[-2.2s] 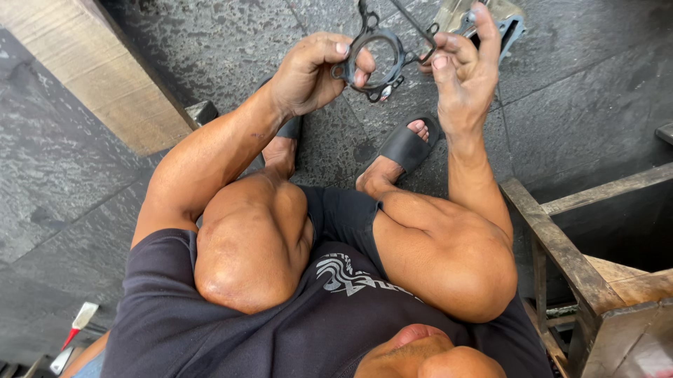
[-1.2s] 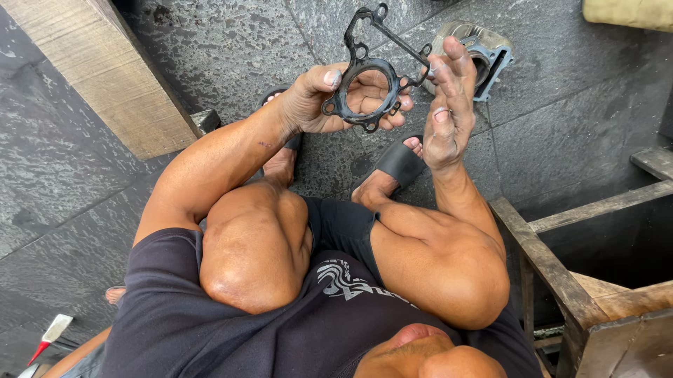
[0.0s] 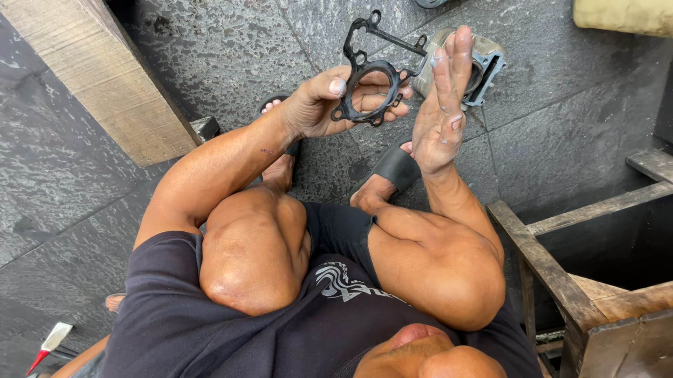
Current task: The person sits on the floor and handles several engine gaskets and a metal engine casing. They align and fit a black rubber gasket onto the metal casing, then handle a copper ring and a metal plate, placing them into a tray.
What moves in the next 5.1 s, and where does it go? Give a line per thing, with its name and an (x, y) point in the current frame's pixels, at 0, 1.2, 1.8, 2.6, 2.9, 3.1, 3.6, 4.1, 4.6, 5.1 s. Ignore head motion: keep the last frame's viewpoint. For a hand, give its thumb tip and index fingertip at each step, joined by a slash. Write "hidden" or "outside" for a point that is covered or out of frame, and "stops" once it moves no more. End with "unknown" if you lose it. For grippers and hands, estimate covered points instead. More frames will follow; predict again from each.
black engine head gasket: (379, 67) (392, 74) (386, 71) (382, 65) (379, 63) (381, 61) (383, 61) (385, 65) stops
left hand: (341, 88)/(401, 79) (364, 128)/(397, 62) (363, 128)/(398, 62) (366, 122)/(389, 52) (368, 118)/(390, 48) (369, 116)/(389, 48) (371, 117)/(393, 51) (367, 111)/(391, 57) (363, 105)/(399, 66) (364, 105)/(397, 67)
right hand: (459, 118)/(431, 59) (441, 94)/(428, 34) (432, 104)/(414, 43) (418, 130)/(393, 65) (413, 142)/(387, 71) (408, 149)/(385, 73) (395, 154)/(379, 83) (404, 146)/(388, 77) (398, 144)/(393, 77) (395, 137)/(388, 74)

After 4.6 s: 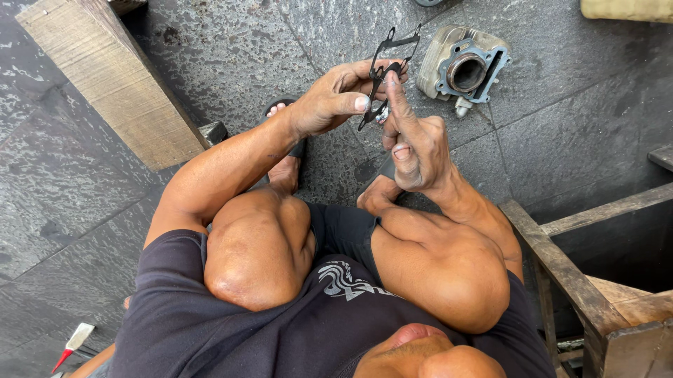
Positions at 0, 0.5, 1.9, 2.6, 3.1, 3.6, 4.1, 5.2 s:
black engine head gasket: (387, 69) (386, 69) (386, 59) (379, 50) (380, 52) (379, 50) (359, 31) (363, 36)
left hand: (365, 105)/(402, 65) (366, 105)/(400, 67) (353, 82)/(403, 73) (349, 68)/(397, 58) (352, 70)/(402, 62) (352, 68)/(398, 62) (334, 57)/(376, 7) (343, 66)/(367, 4)
right hand: (400, 143)/(394, 76) (397, 136)/(389, 73) (406, 128)/(381, 64) (397, 148)/(361, 79) (382, 148)/(363, 75) (382, 148)/(369, 73) (389, 128)/(403, 71) (377, 106)/(388, 59)

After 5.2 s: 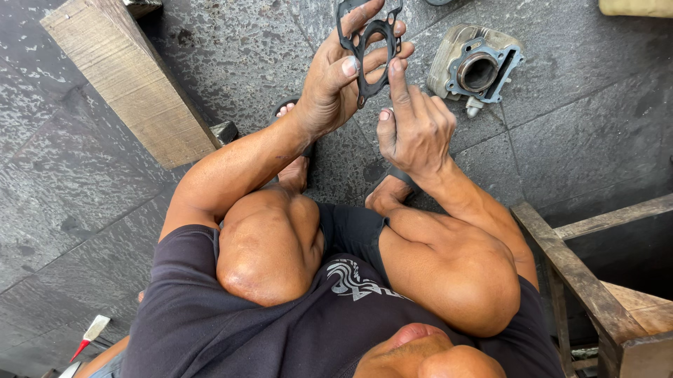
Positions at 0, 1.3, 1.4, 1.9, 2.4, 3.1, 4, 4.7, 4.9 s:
black engine head gasket: (372, 36) (386, 46) (385, 45) (392, 50) (389, 54) (389, 57) (389, 71) (391, 80) (386, 73)
left hand: (352, 66)/(377, 4) (366, 74)/(399, 25) (363, 72)/(399, 27) (369, 77)/(408, 34) (365, 78)/(410, 38) (364, 77)/(409, 46) (367, 98)/(404, 44) (367, 104)/(407, 49) (355, 95)/(404, 51)
right hand: (386, 106)/(397, 58) (379, 115)/(390, 38) (376, 123)/(380, 47) (397, 135)/(373, 70) (397, 133)/(389, 53) (391, 146)/(380, 67) (397, 123)/(399, 32) (413, 107)/(411, 21) (469, 81)/(454, 5)

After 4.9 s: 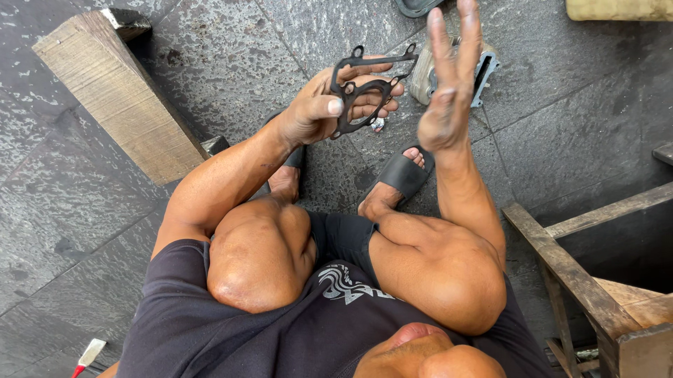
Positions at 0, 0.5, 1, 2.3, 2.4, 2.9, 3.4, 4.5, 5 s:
black engine head gasket: (368, 84) (367, 86) (369, 79) (384, 70) (384, 69) (382, 86) (363, 29) (374, 50) (358, 39)
left hand: (338, 106)/(384, 62) (329, 102)/(385, 55) (328, 99)/(381, 36) (337, 100)/(390, 68) (338, 104)/(394, 70) (343, 107)/(398, 70) (345, 90)/(357, 1) (294, 21)/(363, 22) (266, 21)/(344, 11)
right hand: (447, 89)/(428, 18) (413, 78)/(413, 71) (398, 86)/(391, 75) (407, 86)/(403, 76) (412, 73)/(407, 71) (393, 97)/(391, 80) (394, 100)/(374, 99) (385, 83)/(381, 82) (398, 89)/(400, 74)

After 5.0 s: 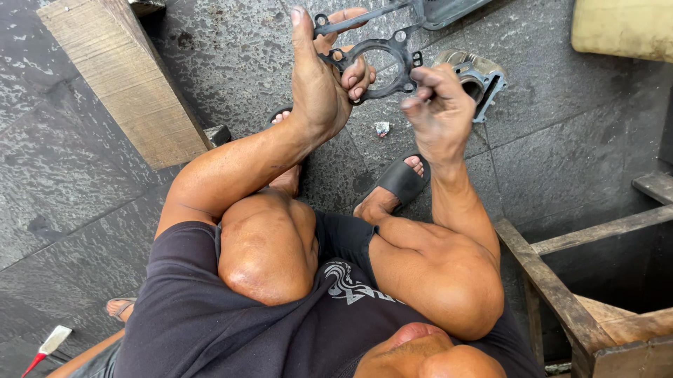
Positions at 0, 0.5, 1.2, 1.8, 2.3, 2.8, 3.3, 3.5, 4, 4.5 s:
black engine head gasket: (376, 44) (385, 60) (402, 66) (400, 78) (395, 93) (406, 108) (407, 97) (412, 72) (419, 81) (420, 61)
left hand: (289, 15)/(365, 15) (312, 19)/(382, 32) (337, 20)/(395, 43) (350, 23)/(395, 53) (377, 28)/(399, 67) (409, 47)/(427, 75) (399, 33)/(415, 64) (371, 12)/(412, 38) (407, 23)/(421, 55) (382, 1)/(418, 37)
right hand: (409, 97)/(412, 83) (401, 99)/(406, 90) (420, 75)/(425, 78) (473, 70)/(467, 56) (428, 100)/(432, 91) (412, 79)/(416, 73) (450, 43)/(449, 45) (461, 63)/(455, 47) (419, 109)/(432, 94) (433, 73)/(460, 39)

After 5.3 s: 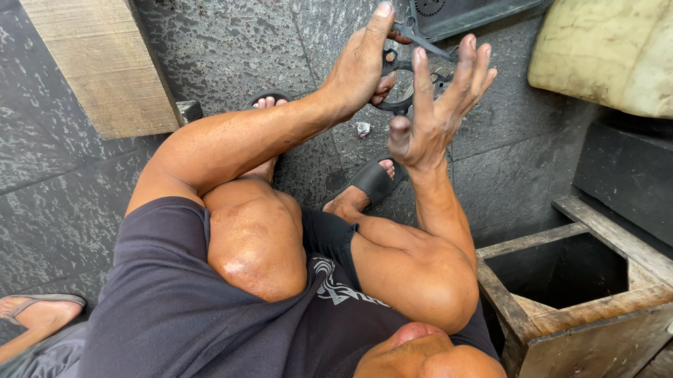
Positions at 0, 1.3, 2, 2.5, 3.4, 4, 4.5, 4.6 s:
black engine head gasket: (410, 65) (419, 62) (415, 26) (403, 21) (418, 61) (416, 49) (442, 64) (443, 68)
left hand: (380, 11)/(410, 44) (391, 24)/(415, 27) outside outside (365, 16)/(411, 38) (377, 22)/(409, 28) (410, 143)/(430, 77) (409, 145)/(432, 82)
right hand: (395, 124)/(410, 51) (405, 123)/(396, 65) (401, 111)/(436, 65) (422, 87)/(424, 81) (453, 88)/(471, 60) (378, 118)/(390, 56) (487, 104)/(463, 89) (487, 107)/(464, 90)

